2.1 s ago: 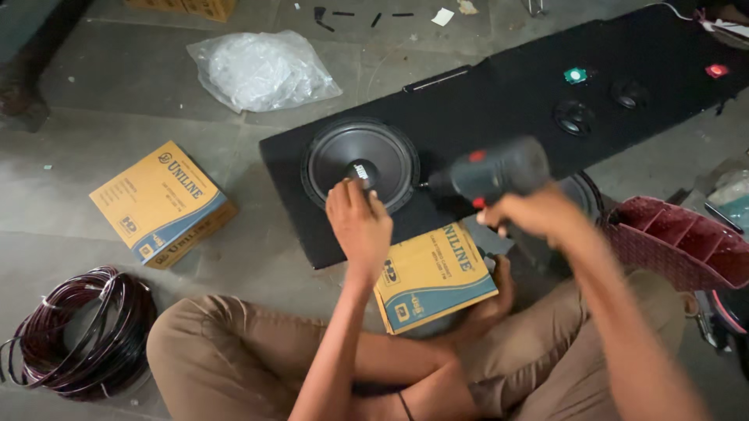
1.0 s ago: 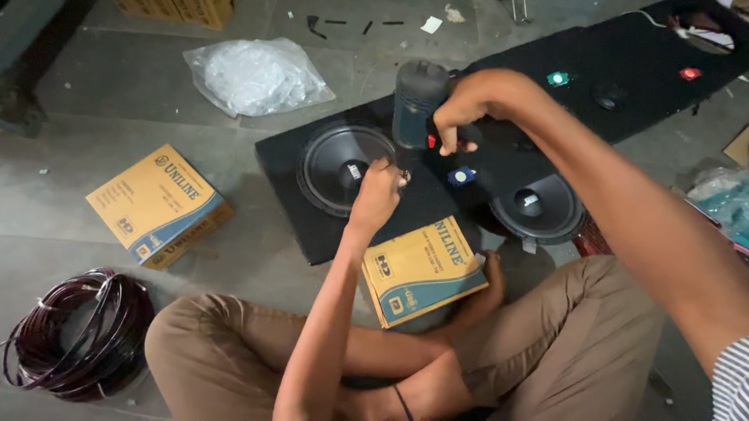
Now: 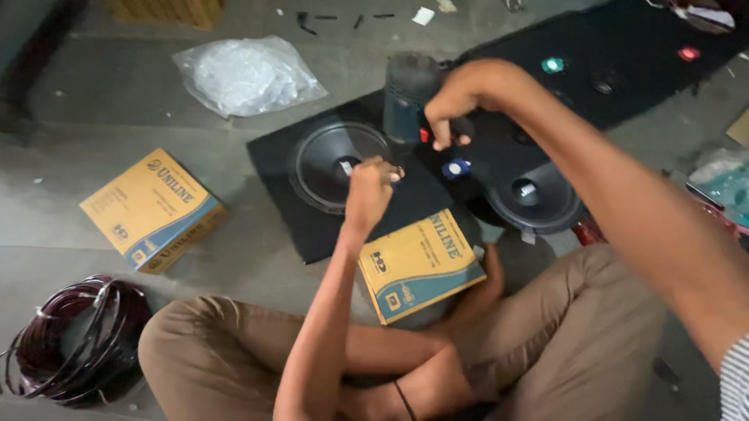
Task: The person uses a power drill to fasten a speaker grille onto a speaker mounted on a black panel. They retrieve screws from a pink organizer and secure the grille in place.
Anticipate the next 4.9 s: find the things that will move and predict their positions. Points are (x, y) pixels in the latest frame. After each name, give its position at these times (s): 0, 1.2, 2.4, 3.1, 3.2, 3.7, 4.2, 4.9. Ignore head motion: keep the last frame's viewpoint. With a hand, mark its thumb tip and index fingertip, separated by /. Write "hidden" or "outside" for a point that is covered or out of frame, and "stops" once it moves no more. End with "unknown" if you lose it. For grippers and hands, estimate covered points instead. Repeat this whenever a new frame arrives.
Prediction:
left hand: (384, 181)/(399, 170) (388, 178)/(395, 172) (394, 83)/(403, 85) (416, 64)/(411, 78) (416, 66)/(411, 80) (419, 65)/(413, 80) (419, 69)/(413, 85) (425, 76)/(424, 88)
right hand: (437, 152)/(452, 148) (443, 151)/(441, 143) (438, 154)/(455, 147) (436, 156)/(438, 150) (435, 155)/(439, 149) (433, 157)/(440, 153) (433, 156)/(437, 153) (439, 164)/(447, 160)

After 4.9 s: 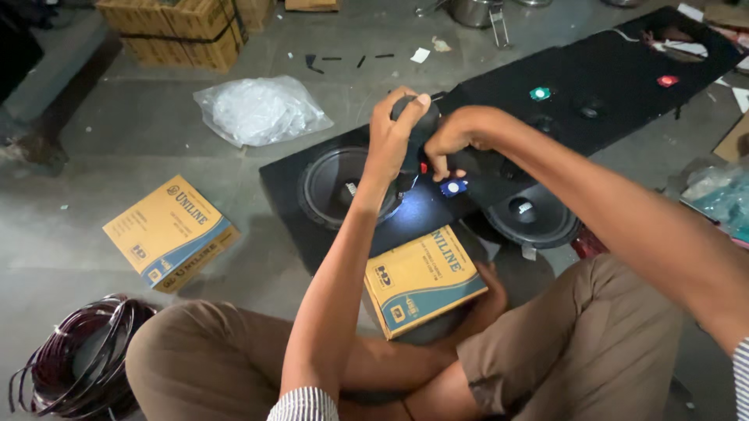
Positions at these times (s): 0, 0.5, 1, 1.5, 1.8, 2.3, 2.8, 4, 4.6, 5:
cordless power drill: (418, 131) (418, 134) (414, 133) (416, 138) (418, 135) (392, 153) (430, 171) (511, 150) stops
left hand: (423, 100)/(422, 110) (423, 101)/(421, 113) (417, 101)/(421, 110) (417, 106)/(419, 115) (420, 109)/(426, 116) (411, 118)/(411, 123) (394, 210)/(387, 203) (404, 208)/(391, 201) stops
right hand: (440, 180)/(447, 176) (437, 182)/(445, 176) (437, 176)/(443, 176) (436, 180)/(446, 176) (433, 185)/(439, 179) (435, 184)/(433, 177) (448, 195)/(451, 195) (672, 174)/(711, 157) (733, 312)/outside outside

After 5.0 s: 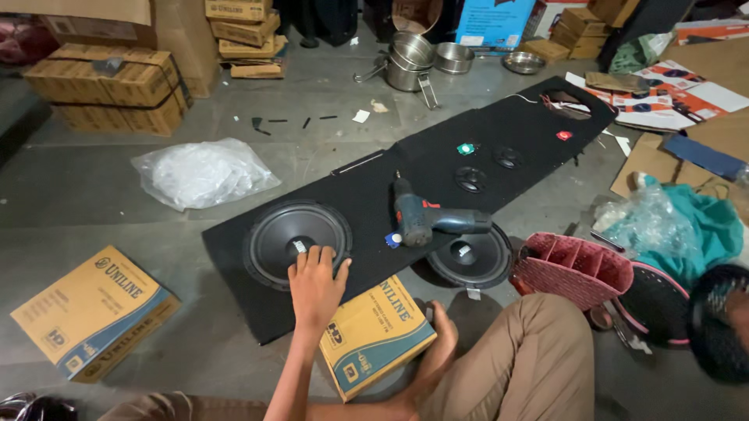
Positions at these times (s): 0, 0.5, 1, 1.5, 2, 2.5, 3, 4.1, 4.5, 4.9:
black speaker grille with pink rim: (726, 325) (374, 228) (233, 259) (293, 270) (291, 276) (298, 237) (302, 238) (294, 229) stops
left hand: (346, 261)/(333, 256) (335, 242)/(359, 234) (129, 265)/(166, 247) (214, 203)/(231, 211) (233, 216)/(249, 236) (260, 225)/(237, 213) (250, 233)/(234, 224) (237, 232)/(228, 226) stops
right hand: (703, 298)/(727, 290) (396, 273)/(387, 254) (401, 261)/(401, 255) (397, 229)/(391, 181) (363, 265)/(361, 271) (359, 243)/(355, 233) (362, 248)/(360, 235) (363, 240)/(357, 220) (363, 238)/(356, 214) (363, 235)/(358, 220)

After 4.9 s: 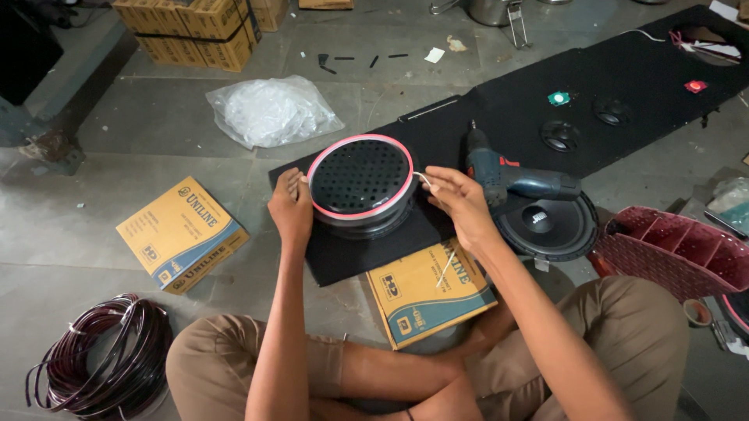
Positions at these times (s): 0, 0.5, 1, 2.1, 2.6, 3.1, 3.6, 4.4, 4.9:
black speaker grille with pink rim: (362, 178) (361, 186) (360, 187) (358, 182) (362, 159) (361, 175) (361, 183) stops
left hand: (301, 177)/(295, 169) (299, 183)/(296, 170) (298, 185)/(293, 172) (298, 187)/(294, 178) (301, 155)/(299, 152) (300, 185)/(297, 174) (302, 189)/(297, 177) stops
right hand: (433, 188)/(427, 171) (430, 198)/(427, 186) (426, 199)/(423, 186) (422, 194)/(420, 178) (439, 172)/(434, 157) (436, 179)/(431, 166) (430, 190)/(425, 183) (428, 194)/(421, 190) (425, 194)/(418, 190)

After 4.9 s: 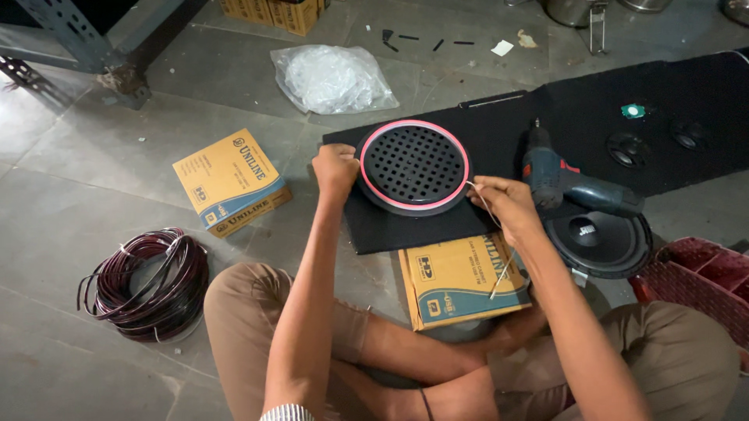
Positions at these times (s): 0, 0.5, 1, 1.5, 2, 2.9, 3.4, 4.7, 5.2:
pink woven organizer: (700, 284) (700, 284) (700, 284) (700, 284) (700, 284) outside (509, 95) (524, 91) (524, 91)
right hand: (479, 186)/(472, 181) (472, 191)/(474, 177) (470, 191)/(476, 179) (471, 192)/(476, 179) (567, 196)/(564, 192) (747, 218)/outside (540, 120)/(517, 47) (485, 108)/(479, 103) (472, 88)/(477, 84)

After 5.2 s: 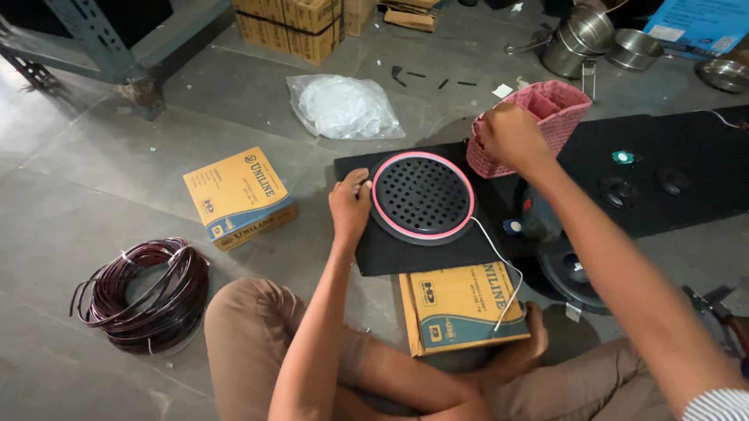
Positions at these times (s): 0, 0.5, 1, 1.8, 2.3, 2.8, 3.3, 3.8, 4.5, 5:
cordless power drill: (538, 219) (538, 219) (538, 219) (560, 298) (560, 306) (547, 307) (542, 313) stops
left hand: (367, 181)/(364, 170) (450, 247)/(454, 249) (418, 249)/(423, 249) (448, 231)/(460, 235) (449, 236)/(462, 233) (448, 239)/(462, 239) (449, 255)/(461, 245) (434, 252)/(433, 243) (373, 205)/(362, 211) (422, 189)/(396, 147)
right hand: (483, 128)/(486, 125) (463, 254)/(463, 250) (565, 257)/(566, 192) (532, 324)/(528, 315) (524, 326)/(521, 323) (514, 324)/(512, 321) (509, 329)/(505, 332) (511, 328)/(503, 308) (513, 328)/(505, 310) (511, 331)/(504, 320)

